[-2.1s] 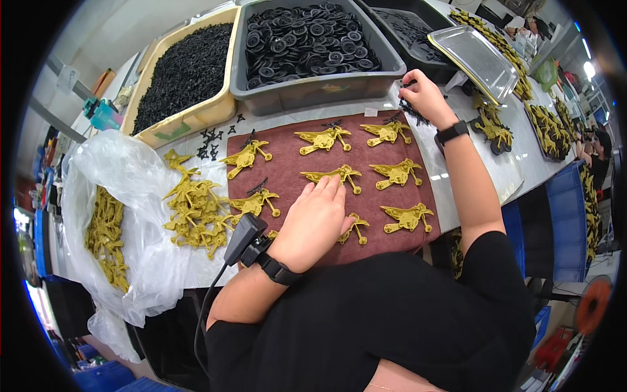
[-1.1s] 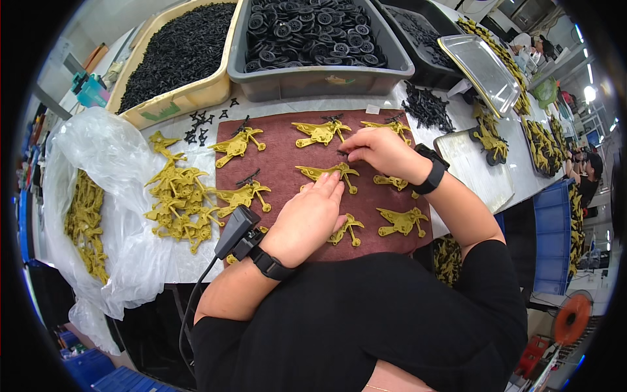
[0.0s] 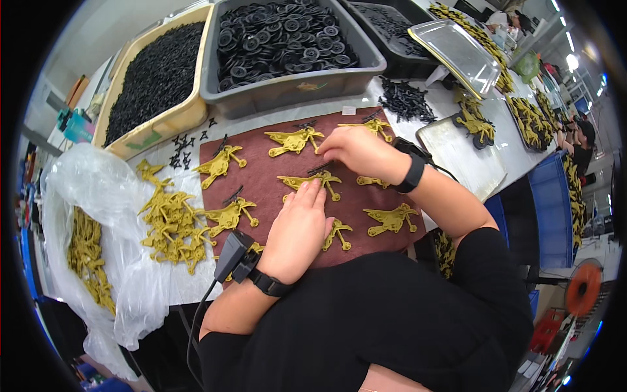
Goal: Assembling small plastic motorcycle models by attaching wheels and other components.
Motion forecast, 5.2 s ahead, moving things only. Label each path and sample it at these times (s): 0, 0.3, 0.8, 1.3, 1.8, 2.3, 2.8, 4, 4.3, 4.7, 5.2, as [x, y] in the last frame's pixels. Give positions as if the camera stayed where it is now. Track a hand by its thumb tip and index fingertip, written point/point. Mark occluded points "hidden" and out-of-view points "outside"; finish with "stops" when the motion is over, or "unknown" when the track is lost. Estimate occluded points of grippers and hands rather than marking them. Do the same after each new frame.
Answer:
black plastic handlebar: hidden hidden [406, 106] [394, 160] stops
black plastic handlebar: hidden hidden hidden hidden hidden hidden hidden [424, 181] [409, 193] [402, 199] [397, 203]
left hand: [332, 220]/[324, 190] [332, 219]/[321, 189] [384, 215]/[382, 182] [387, 215]/[387, 179] [390, 212]/[384, 183] [392, 211]/[382, 177] [395, 257]/[392, 233] [392, 248]/[401, 228] [389, 250]/[396, 228] [389, 245]/[395, 229] [390, 244]/[395, 229]
right hand: [334, 153]/[330, 150] [399, 107]/[400, 104] [407, 111]/[404, 107] [398, 162]/[391, 155] [398, 161]/[392, 159] [431, 116]/[431, 114] [420, 118]/[422, 116] [422, 185]/[412, 174] [411, 199]/[404, 190] [409, 201]/[402, 196] [401, 202]/[400, 199]

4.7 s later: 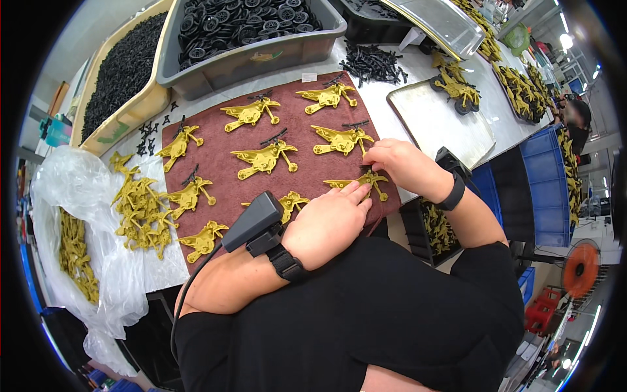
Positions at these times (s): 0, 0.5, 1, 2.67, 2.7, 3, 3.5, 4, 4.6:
black plastic handlebar: hidden hidden hidden hidden hidden [391, 71] [310, 175] [303, 182] [285, 191]
left hand: [356, 218]/[364, 201] [358, 216]/[364, 200] [355, 217]/[362, 201] [326, 230]/[333, 197] [315, 232]/[321, 198] [279, 251]/[278, 216] [291, 252]/[289, 219] stops
right hand: [379, 169]/[370, 165] [369, 171]/[368, 167] [372, 170]/[368, 166] [388, 81]/[390, 77] [387, 81]/[390, 78] [387, 80]/[387, 72] [327, 159]/[318, 159] [315, 181]/[316, 171] [300, 189]/[295, 184]

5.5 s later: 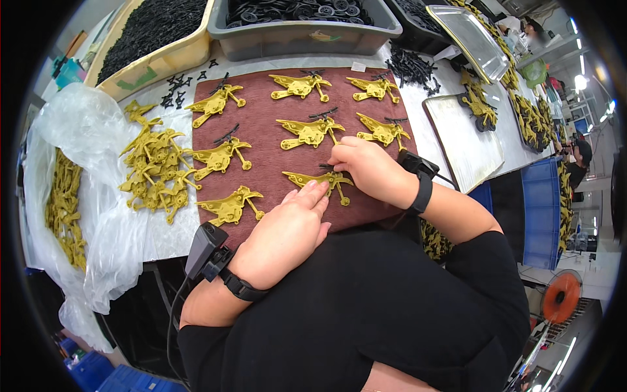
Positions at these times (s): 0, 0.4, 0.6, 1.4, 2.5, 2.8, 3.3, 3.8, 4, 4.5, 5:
black plastic handlebar: hidden hidden hidden hidden [231, 191] [235, 189] [244, 180] stops
left hand: [324, 226]/[325, 197] [324, 225]/[325, 197] [321, 227]/[323, 199] [250, 241]/[237, 209] [256, 232]/[242, 202] [256, 232]/[243, 204] [259, 221]/[243, 188] [255, 225]/[243, 190] [249, 231]/[240, 189] [261, 126]/[272, 101] [292, 35]/[277, 16]
right hand: [342, 167]/[337, 165] [339, 169]/[335, 168] [384, 114]/[376, 105] [312, 117]/[303, 108] [247, 185]/[244, 180] [252, 183]/[250, 180] [308, 147]/[303, 143] [395, 98]/[393, 94] [403, 89]/[397, 85] [386, 95]/[389, 82] [396, 88]/[403, 71]

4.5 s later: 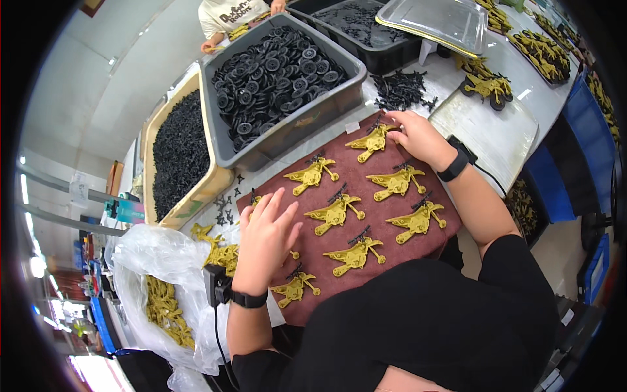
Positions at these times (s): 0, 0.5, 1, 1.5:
left hand: [293, 226]/[291, 204] [286, 124]/[267, 109] [298, 123]/[281, 110] [321, 103]/[290, 108]
right hand: [391, 135]/[388, 119] [393, 127]/[392, 106] [394, 131]/[389, 114] [397, 125]/[391, 112]

